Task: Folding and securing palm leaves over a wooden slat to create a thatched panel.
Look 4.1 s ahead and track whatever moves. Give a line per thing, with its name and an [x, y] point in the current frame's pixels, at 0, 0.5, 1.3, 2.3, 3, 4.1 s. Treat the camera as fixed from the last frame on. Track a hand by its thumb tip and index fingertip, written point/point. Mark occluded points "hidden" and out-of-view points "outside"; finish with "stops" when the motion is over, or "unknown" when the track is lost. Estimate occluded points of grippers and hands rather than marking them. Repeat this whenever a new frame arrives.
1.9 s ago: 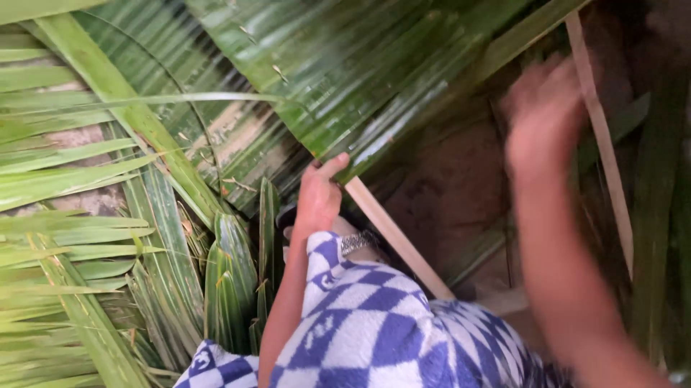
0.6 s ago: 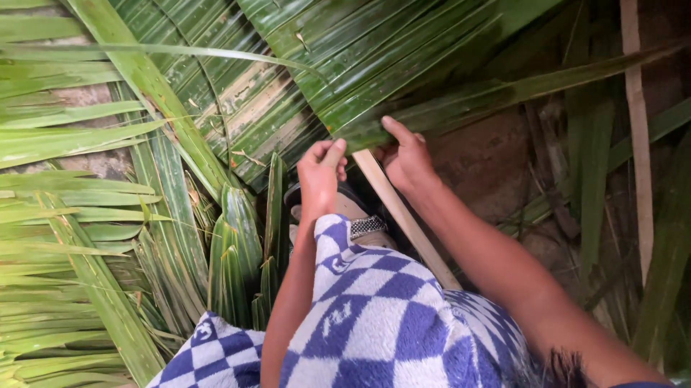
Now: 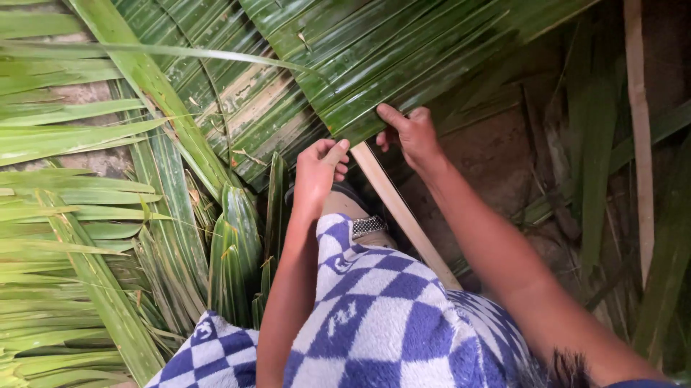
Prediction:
thatched palm panel on wooden slat: [367, 54] [364, 50] [353, 23] outside outside [361, 3]
thin stitching strip: [151, 48] [151, 48] [151, 48] [151, 48] outside [21, 29]
left hand: [342, 140]/[343, 146] [346, 116]/[343, 113] [338, 93]/[331, 95] [3, 24]/outside outside [348, 87]/[343, 86]
right hand: [379, 107]/[382, 117] [376, 113]/[383, 127] [358, 82]/[372, 90] [382, 100]/[385, 101] [385, 85]/[387, 87] [374, 75]/[391, 90]

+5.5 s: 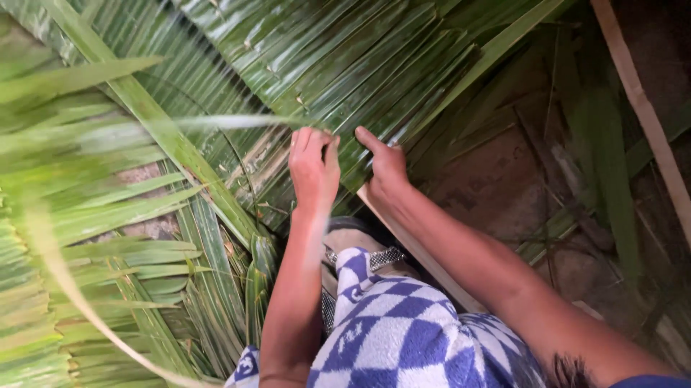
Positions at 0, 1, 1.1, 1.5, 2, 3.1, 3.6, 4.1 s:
thatched palm panel on wooden slat: [340, 65] [342, 67] [340, 68] [340, 66] [343, 70] [350, 84] stops
thin stitching strip: [43, 216] [106, 189] [112, 170] [138, 163] [70, 196] [114, 273] [146, 259] [158, 290]
left hand: [341, 135]/[334, 144] [333, 148]/[324, 148] [305, 152]/[300, 149] [344, 155]/[339, 151] [325, 159]/[330, 160] [338, 156]/[334, 163] [333, 153]/[338, 155] [322, 167]/[325, 161]

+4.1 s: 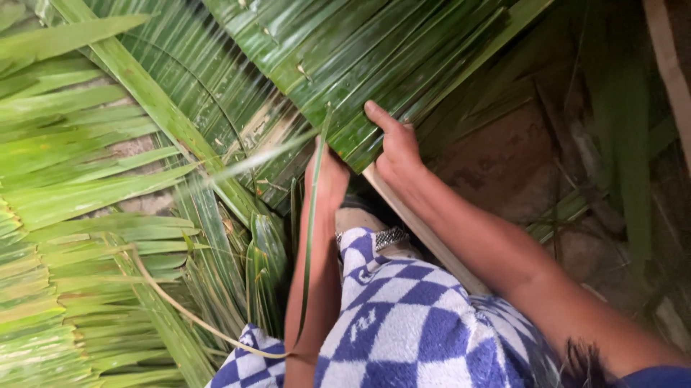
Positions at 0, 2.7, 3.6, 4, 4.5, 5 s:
thatched palm panel on wooden slat: [351, 54] [318, 14] stops
thin stitching strip: [146, 275] [125, 91] [234, 108] [241, 75] [141, 119] [242, 127]
left hand: [320, 144]/[324, 137] outside [302, 59]/[295, 59] [345, 159]/[334, 129] [114, 60]/[153, 35] [333, 137]/[339, 132]
right hand: [362, 102]/[373, 105] [337, 90]/[337, 51] [326, 84]/[328, 27] [323, 82]/[326, 27] [321, 80]/[324, 26] [328, 77]/[328, 30]

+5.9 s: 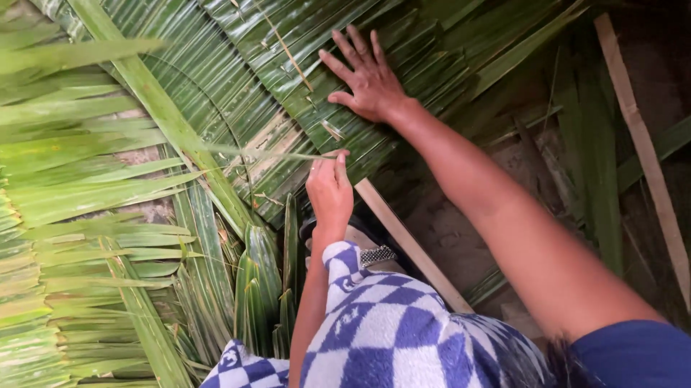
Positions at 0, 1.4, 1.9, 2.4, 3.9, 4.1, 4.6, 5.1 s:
thatched palm panel on wooden slat: [329, 59] [329, 59] [329, 59] [329, 59] [329, 59] [329, 59] [329, 59] [355, 34]
thin stitching strip: [248, 153] [227, 154] [217, 135] [179, 110] [224, 184] [199, 104] outside [231, 173]
left hand: [341, 160]/[347, 157] [335, 161]/[343, 158] [334, 160]/[341, 156] [334, 160]/[341, 158] [339, 163]/[351, 156] [339, 165]/[349, 170] [336, 168]/[331, 160] [334, 115]/[326, 116]
right hand: [331, 98]/[323, 52] [375, 111]/[369, 84] [374, 111]/[383, 96] [324, 114]/[321, 79] [327, 119]/[335, 83] [328, 116]/[334, 81] [327, 191]/[322, 184] [389, 156]/[383, 156]

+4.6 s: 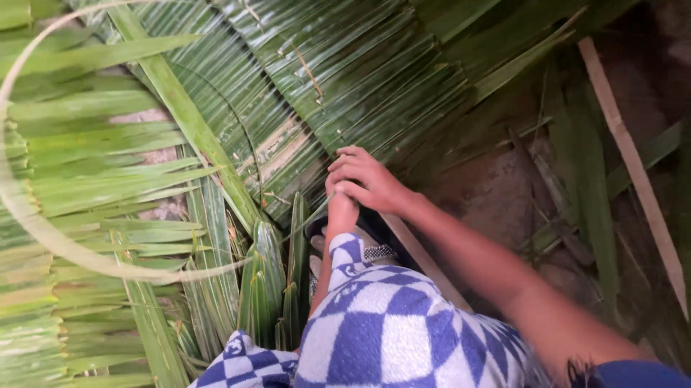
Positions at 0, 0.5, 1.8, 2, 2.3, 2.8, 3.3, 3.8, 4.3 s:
thatched palm panel on wooden slat: [345, 59] [368, 46] [338, 55] outside outside hidden outside [239, 56] [260, 60]
thin stitching strip: [22, 210] [244, 174] [193, 99] [156, 138] [166, 156] outside [28, 296] stops
left hand: [343, 172]/[339, 165] [343, 122]/[335, 124] [338, 156]/[354, 162] [366, 177]/[347, 147] [393, 148]/[397, 143] [613, 159]/[596, 150] [330, 133]/[335, 128] [299, 185]/[273, 167] [264, 143]/[276, 134]
right hand: [335, 189]/[331, 184] [393, 160]/[388, 161] [345, 138]/[350, 149] [367, 152]/[361, 173] [447, 223]/[445, 230] [636, 288]/[606, 282] [408, 215]/[409, 228] [354, 177]/[358, 181] [314, 149]/[314, 152]

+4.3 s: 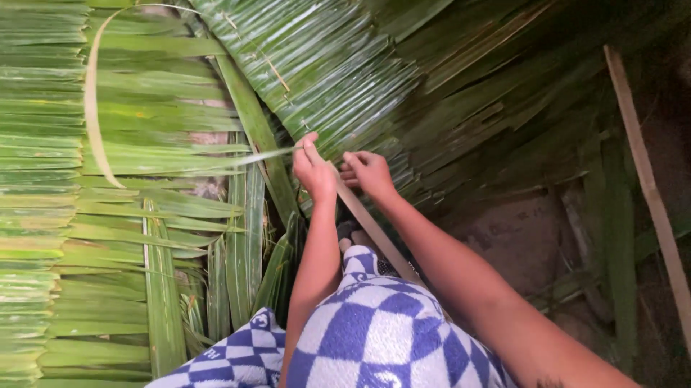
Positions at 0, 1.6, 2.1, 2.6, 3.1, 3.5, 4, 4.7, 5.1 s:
thatched palm panel on wooden slat: [324, 70] [312, 85] [341, 106] stops
bunch of green palm leaves: hidden hidden [259, 364] [259, 364] outside outside outside outside outside
left hand: [306, 142]/[317, 136] [300, 188]/[283, 182] outside [263, 375]/[250, 354] outside outside outside outside outside
right hand: [347, 156]/[346, 159] [350, 176]/[358, 188] unknown

